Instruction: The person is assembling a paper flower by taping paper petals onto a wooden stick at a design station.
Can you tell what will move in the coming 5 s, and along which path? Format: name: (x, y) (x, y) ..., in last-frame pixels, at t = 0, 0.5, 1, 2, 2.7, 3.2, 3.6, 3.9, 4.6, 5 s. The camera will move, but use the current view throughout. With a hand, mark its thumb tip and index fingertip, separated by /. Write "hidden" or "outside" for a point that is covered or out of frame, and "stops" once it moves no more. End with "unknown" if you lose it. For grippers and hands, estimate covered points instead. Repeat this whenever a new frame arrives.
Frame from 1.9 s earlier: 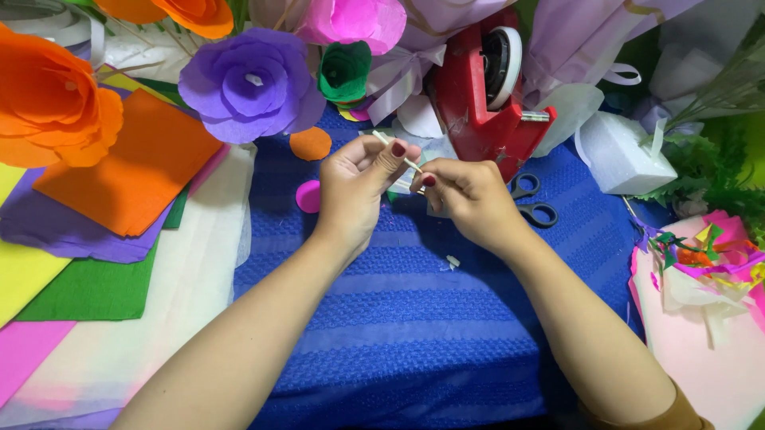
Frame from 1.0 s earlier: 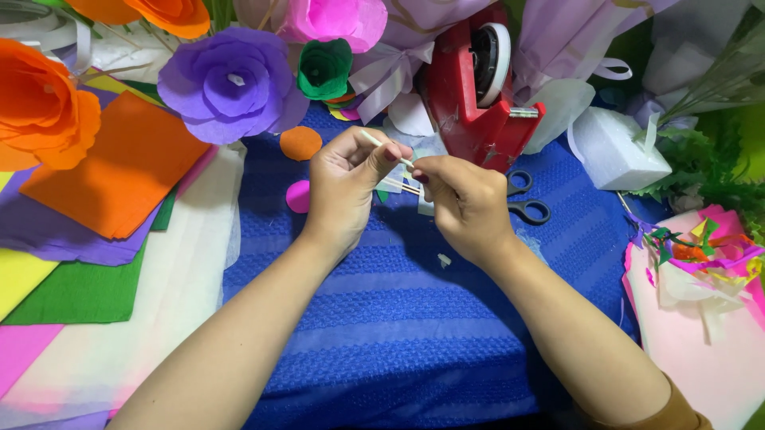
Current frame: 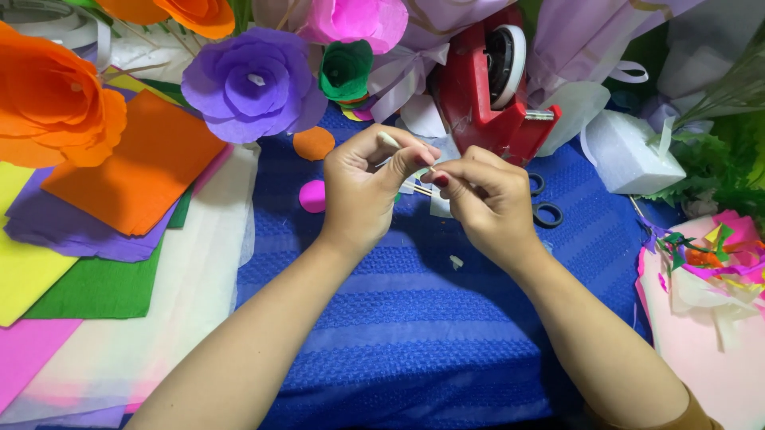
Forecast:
wooden stick with white paper-wrapped tip: (447, 179) (454, 177) (475, 189) (472, 183) (474, 171) (500, 146) (519, 142) (522, 141) (541, 130) (525, 121)
left hand: (431, 143)/(428, 150) (407, 126)/(416, 122) (400, 134)/(398, 129) (400, 133)/(395, 134) (392, 123)/(385, 129) (410, 137)/(397, 148) (429, 149)/(416, 156) (441, 160)/(424, 164) (452, 172)/(455, 158) (468, 228)/(483, 220)
right hand: (442, 168)/(430, 176) (437, 165)/(433, 154) (576, 74)/(572, 63) (533, 125)/(568, 125) (595, 121)/(587, 127) (481, 160)/(474, 143) (472, 158)/(464, 135) (474, 158)/(472, 135) (495, 158)/(488, 136) (500, 161)/(492, 138)

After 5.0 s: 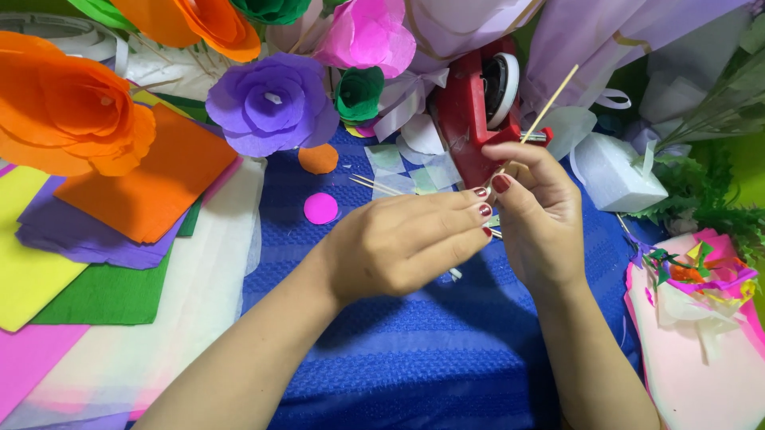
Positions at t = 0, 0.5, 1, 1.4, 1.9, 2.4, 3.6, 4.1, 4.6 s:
wooden stick with white paper-wrapped tip: (521, 143) (543, 150) (581, 173) (594, 176) (602, 170) (604, 186) (591, 205) (566, 167) (574, 156)
left hand: (469, 240)/(484, 233) (468, 199)/(472, 194) (452, 186)/(470, 180) (462, 191)/(465, 189) (458, 196)/(465, 217) (454, 202)/(468, 199) (450, 176)/(488, 218) (461, 193)/(463, 184) (459, 194)/(468, 202)
right hand: (498, 179)/(490, 158) (502, 181)/(504, 150) (489, 178)/(481, 177) (485, 183)/(479, 181) (488, 193)/(486, 198) (502, 183)/(501, 190) (519, 211)/(526, 202) (500, 166)/(487, 183) (485, 189)/(481, 184)

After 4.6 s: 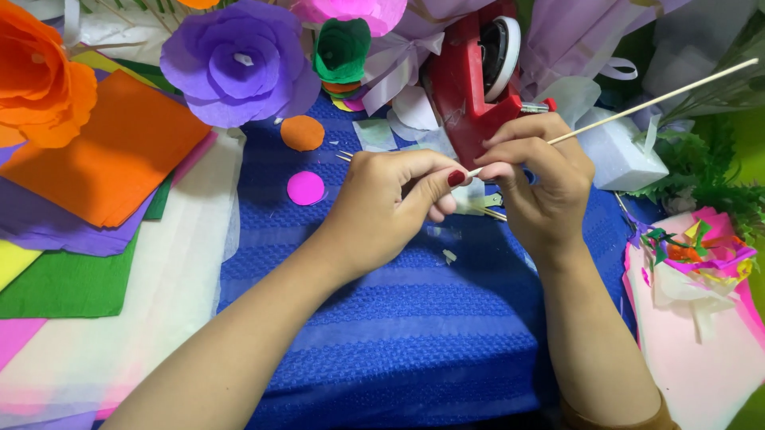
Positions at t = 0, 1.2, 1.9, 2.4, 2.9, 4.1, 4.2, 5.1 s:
wooden stick with white paper-wrapped tip: (586, 128) (458, 144) (457, 192) (474, 192) (445, 148) (422, 167) (469, 186) (469, 186)
bare wooden stick: hidden (423, 180) (423, 180) (423, 180) (423, 180) (427, 181) (442, 153) (468, 160)
left hand: (458, 172)/(468, 181) (338, 90)/(345, 103) (299, 203)/(303, 183) (301, 183)/(309, 181) (340, 160)/(351, 151) (331, 91)/(331, 103) (342, 117)/(339, 138) (366, 137)/(374, 130)
right hand: (486, 166)/(481, 161) (468, 158)/(459, 168) (472, 207)/(461, 217) (480, 204)/(474, 204) (450, 163)/(441, 157) (429, 176)/(427, 180) (446, 161)/(440, 161) (462, 158)/(455, 155)

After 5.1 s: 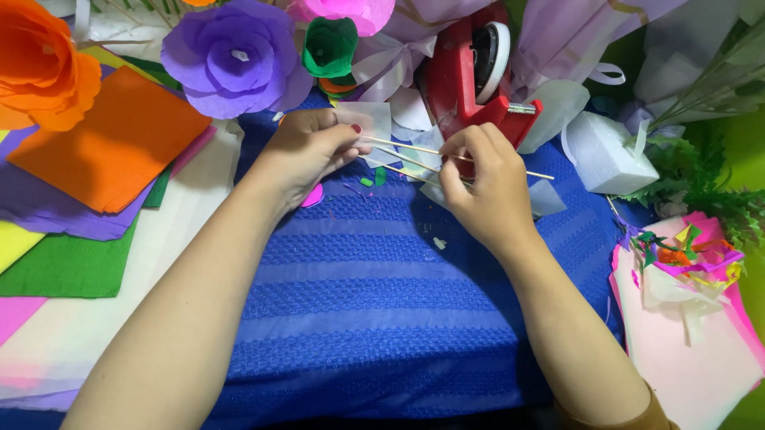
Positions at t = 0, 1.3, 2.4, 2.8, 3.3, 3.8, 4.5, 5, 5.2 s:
bare wooden stick: (457, 156) (454, 154) (429, 210) stops
translucent white paper square: (365, 122) (359, 134) (388, 127) (393, 133) (395, 138) (398, 128) (414, 132) (420, 133) (411, 121)
left hand: (359, 133)/(368, 128) (358, 93)/(365, 112) (389, 132)/(390, 130) (391, 137)/(391, 136) (394, 139)/(394, 139) (394, 132)/(399, 117) (416, 135)/(416, 132) (415, 132)/(420, 127) (413, 120)/(424, 108)
right hand: (451, 155)/(445, 152) (450, 155)/(439, 154) (528, 114)/(519, 124) (528, 125)/(522, 132) (520, 129)/(511, 135) (457, 146)/(457, 154) (427, 154)/(418, 162) (418, 173)/(402, 143) (454, 147)/(452, 118)

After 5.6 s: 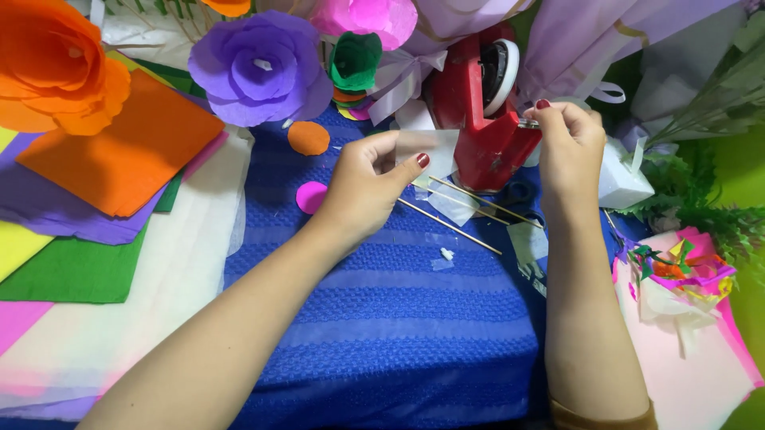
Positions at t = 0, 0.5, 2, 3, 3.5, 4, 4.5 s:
bare wooden stick: (442, 222) (442, 222) (442, 222) (442, 222) (458, 193) (482, 177) (473, 182)
translucent white paper square: (427, 153) (422, 164) (429, 163) (421, 163) (386, 126) (384, 120) (388, 127)
left hand: (429, 156)/(437, 141) (427, 151)/(433, 153) (429, 147)/(437, 139) (426, 143)/(427, 135) (386, 113)/(383, 116) (382, 106)/(366, 121) (394, 109)/(368, 101)
right hand: (541, 105)/(528, 111) (538, 130)/(531, 144) (458, 170)/(451, 152) (465, 162)/(470, 117) (438, 193)/(436, 188) (459, 177)/(458, 176) (453, 182)/(452, 182)

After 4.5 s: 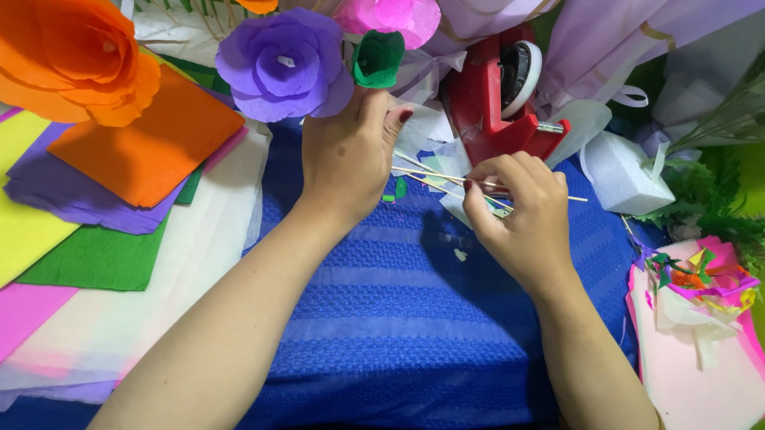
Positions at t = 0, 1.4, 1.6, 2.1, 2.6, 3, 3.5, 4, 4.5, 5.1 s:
bare wooden stick: (490, 184) (485, 175) (486, 169) (499, 168) (503, 160) (499, 159) (501, 162) (497, 164) (495, 167) (484, 166)
translucent white paper square: (406, 127) (393, 152) (402, 152) (403, 166) (426, 159) (417, 161) (424, 158) (415, 152) (414, 144) (416, 150)
left hand: (413, 109)/(387, 101) (378, 97)/(378, 97) (392, 116)/(421, 119) (421, 124)/(434, 136) (432, 146)/(434, 140) (416, 158)/(423, 129) (423, 158)/(432, 132) (425, 150)/(435, 119) (426, 145)/(430, 125) (432, 141)/(433, 129)
right hand: (469, 183)/(468, 183) (474, 175)/(474, 172) (484, 171)/(485, 167) (492, 166)/(491, 162) (501, 161)/(507, 160) (500, 160)/(502, 155) (503, 161)/(505, 161) (500, 160)/(488, 161) (493, 166)/(492, 163) (492, 168)/(493, 171)

